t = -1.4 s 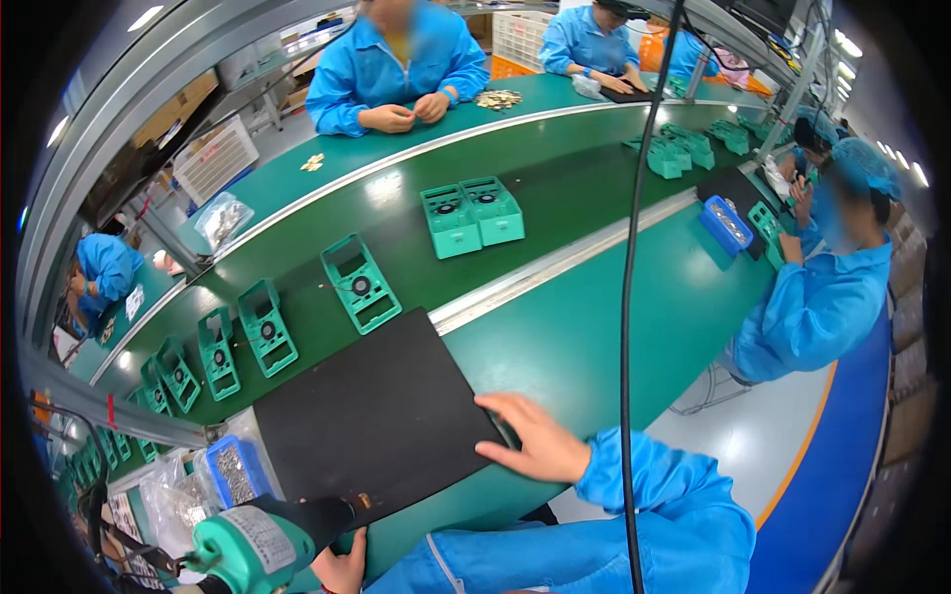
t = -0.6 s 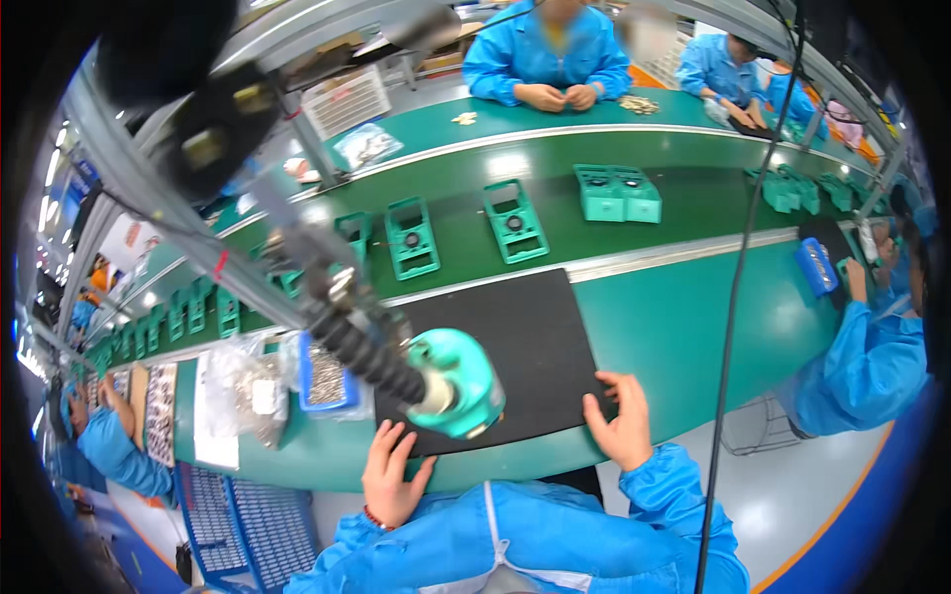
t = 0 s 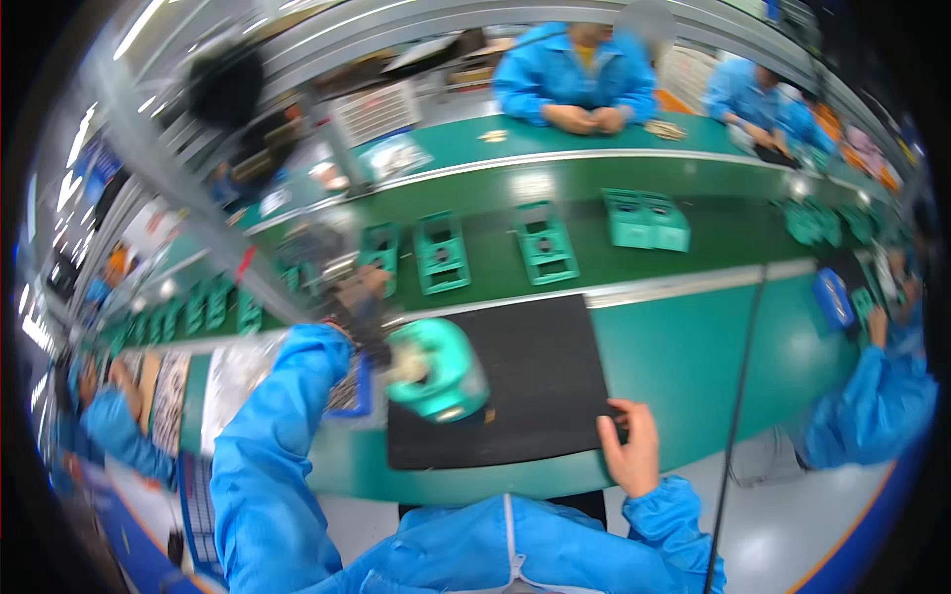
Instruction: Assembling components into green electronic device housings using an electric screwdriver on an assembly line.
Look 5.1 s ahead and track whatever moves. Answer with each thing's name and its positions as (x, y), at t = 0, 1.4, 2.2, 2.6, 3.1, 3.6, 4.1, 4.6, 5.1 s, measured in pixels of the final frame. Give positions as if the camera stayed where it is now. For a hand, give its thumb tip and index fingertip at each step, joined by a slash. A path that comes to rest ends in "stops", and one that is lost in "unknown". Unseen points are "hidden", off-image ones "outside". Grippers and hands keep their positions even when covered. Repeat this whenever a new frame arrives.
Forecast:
green device housing with speaker: (379, 258) (362, 261) (430, 322) (470, 410) (468, 434) (459, 447) (458, 437) stops
green device housing with speaker: (302, 275) (299, 262) (381, 324) (416, 424) (414, 433) (410, 438) (430, 449) (438, 448) (443, 441)
left hand: (374, 299)/(375, 288) (350, 244)/(339, 242) (393, 360)/(406, 342) (419, 442)/(439, 436) (426, 467)/(441, 458) (422, 493)/(439, 472) (444, 512)/(454, 494) (449, 502)/(471, 491) (454, 495)/(470, 487)
right hand: (603, 422)/(613, 404) (586, 427)/(597, 410) (579, 422)/(590, 404) (585, 419)/(595, 402) (585, 415)/(594, 399) (588, 416)/(597, 396) (562, 449)/(581, 405) stops

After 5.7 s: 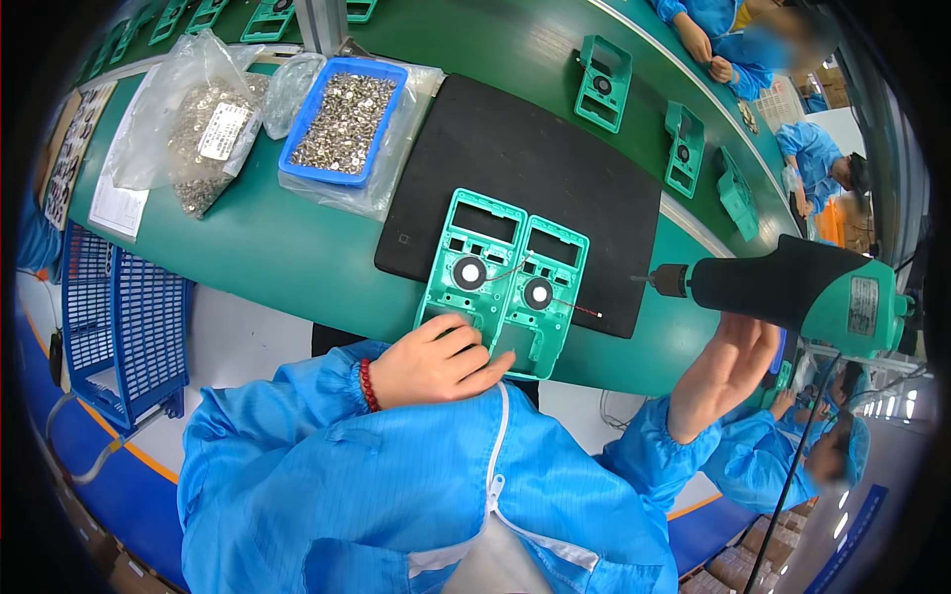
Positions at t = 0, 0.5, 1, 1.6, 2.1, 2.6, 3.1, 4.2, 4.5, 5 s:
green and black electric screwdriver: (795, 293) (792, 329) (782, 334) (723, 362) (693, 386) (689, 389) (686, 392) (648, 323) (646, 321) (643, 308)
left hand: (477, 364)/(506, 357) (375, 182)/(388, 158) (349, 124)/(340, 119) (494, 317)/(504, 302) (516, 344)/(517, 315) (522, 345)/(531, 310) (516, 361)/(559, 324) (367, 158)/(356, 146) (484, 341)/(492, 324) (500, 343)/(511, 322)
right hand: (726, 346)/(763, 291) (843, 440)/(842, 228) (839, 422)/(803, 249) (745, 393)/(716, 307) (688, 430)/(665, 345) unknown

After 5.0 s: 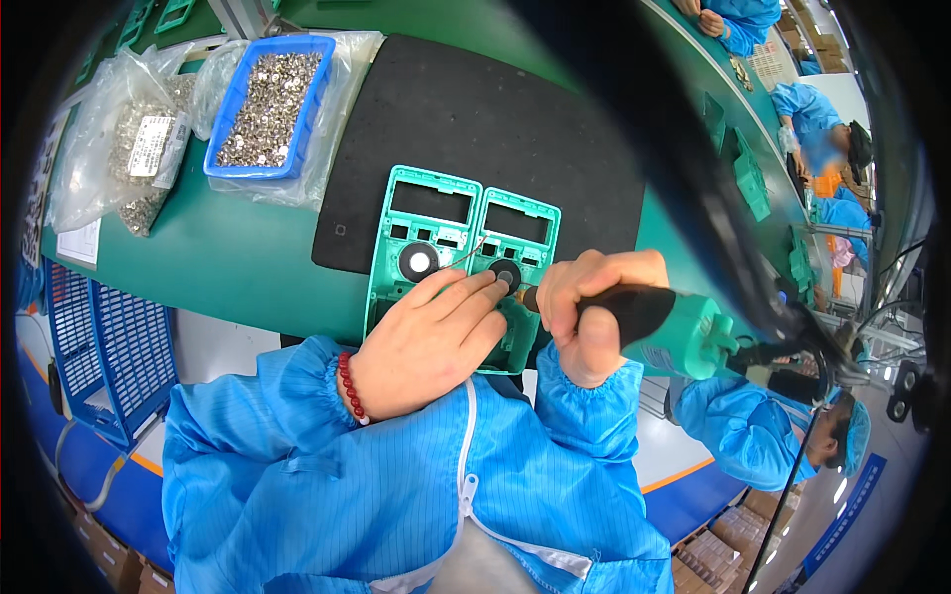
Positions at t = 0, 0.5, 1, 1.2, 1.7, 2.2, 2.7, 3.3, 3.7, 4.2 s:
green and black electric screwdriver: (642, 319) (688, 389) (679, 421) (673, 425) (668, 418) (682, 372) (692, 353) (667, 317) (654, 291) (649, 284)
left hand: (480, 340)/(491, 317) (489, 340)/(502, 317) (506, 348)/(499, 322) (505, 345)/(499, 326) (502, 343)/(503, 327) (390, 180)/(381, 134) (296, 106)/(284, 102) (273, 108)/(286, 110) (465, 328)/(471, 306) (485, 334)/(503, 308)
right hand: (592, 321)/(595, 271) (665, 409)/(653, 322) (651, 468)/(641, 366) (641, 465)/(640, 368) (601, 433)/(647, 346) (619, 359)/(650, 299) (648, 336)/(670, 285) (610, 280)/(637, 255) (601, 256)/(621, 237) (579, 249)/(603, 239)

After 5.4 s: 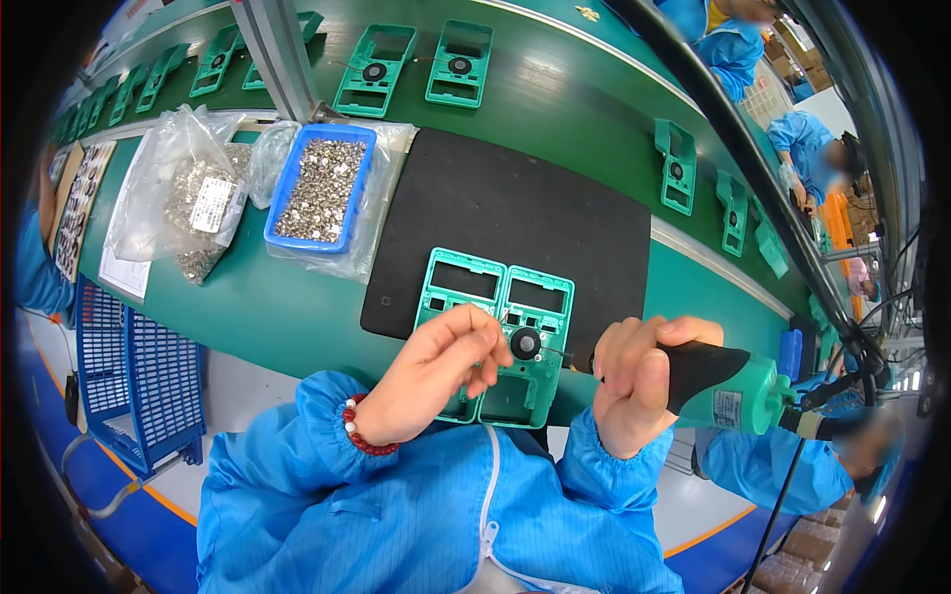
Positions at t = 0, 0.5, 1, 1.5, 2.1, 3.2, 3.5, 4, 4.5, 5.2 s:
green and black electric screwdriver: (698, 380) (694, 426) (676, 438) (655, 415) (619, 353) (601, 348) (607, 345) (655, 410) (629, 443) (623, 449)
left hand: (494, 332)/(502, 347) (516, 390)/(502, 374) (514, 403)/(506, 383) (494, 373)/(492, 357) (489, 419)/(509, 417) (503, 413)/(511, 394) (505, 405)/(507, 389) (510, 407)/(506, 391) (492, 397)/(484, 383) (484, 402)/(489, 382)
right hand: (653, 359)/(671, 327) (636, 442)/(653, 387) (570, 453)/(628, 400) (558, 411)/(605, 370) (554, 347)/(581, 309) (531, 331)/(562, 308) (533, 332)/(566, 311) (610, 407)/(629, 353) (576, 454)/(594, 396) (531, 457)/(580, 411)

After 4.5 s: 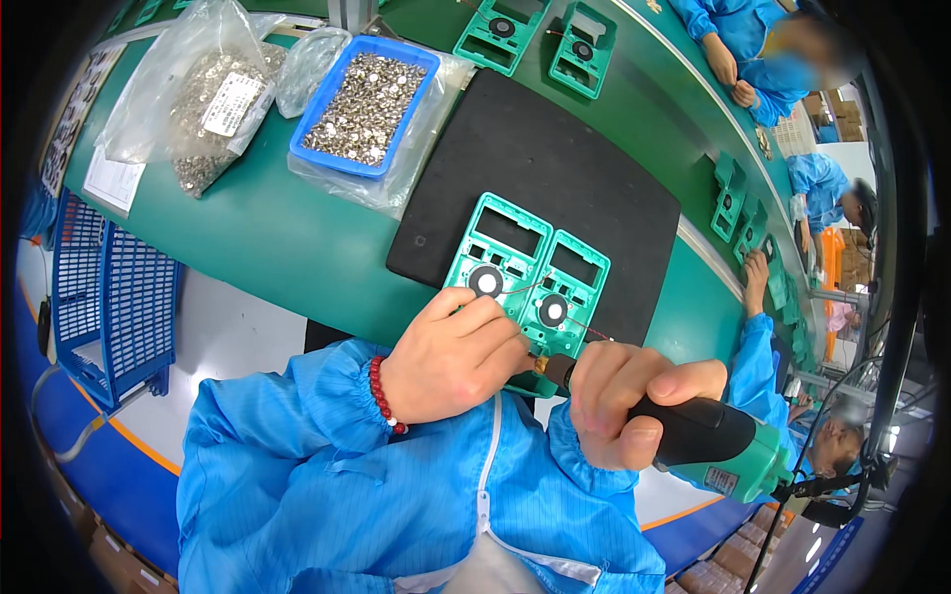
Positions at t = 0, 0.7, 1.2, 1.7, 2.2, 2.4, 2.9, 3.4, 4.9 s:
green and black electric screwdriver: (692, 431) (680, 435) (678, 427) (642, 357) (619, 332) (625, 332) (617, 323) (667, 417) (662, 404)
left hand: (520, 362)/(518, 347) (510, 367)/(520, 347) (512, 357)/(517, 326) (369, 112)/(365, 109) (413, 161)/(408, 153) (460, 283)/(469, 263) (470, 331)/(487, 309) (478, 335)/(488, 321) (488, 348)/(497, 329)
right hand: (643, 436)/(664, 382) (585, 434)/(647, 394) (614, 422)/(638, 368) (587, 345)/(622, 300) (572, 316)/(597, 280) (565, 315)/(594, 285) (539, 306)/(572, 271) (581, 415)/(646, 363) (577, 411)/(637, 353)

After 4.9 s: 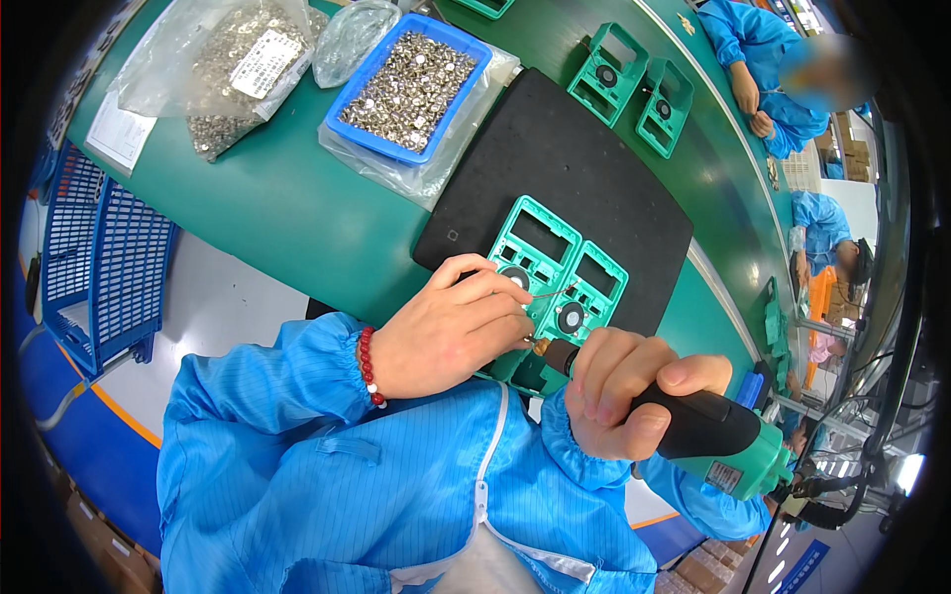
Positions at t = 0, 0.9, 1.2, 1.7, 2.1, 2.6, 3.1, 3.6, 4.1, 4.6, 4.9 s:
green and black electric screwdriver: (692, 425) (681, 321) (677, 319) (657, 309) (656, 338) (660, 327) (656, 314) (657, 325) (669, 340) (720, 376) (719, 385)
left hand: (509, 351)/(521, 334) (404, 94)/(403, 83) (471, 154)/(474, 138) (491, 325)/(505, 307) (495, 334)/(507, 316) (503, 336)/(516, 315) (505, 336)/(513, 315) (503, 335)/(513, 315) (507, 337)/(517, 313) (498, 331)/(509, 311) (497, 335)/(508, 314)
right hand: (616, 425)/(677, 379) (633, 290)/(659, 267) (624, 290)/(650, 268) (565, 268)/(605, 251) (578, 300)/(613, 280) (595, 301)/(621, 282) (650, 376)/(625, 253) (691, 388)/(631, 261) (604, 304)/(630, 297) (753, 455)/(713, 312) (743, 467)/(711, 336)

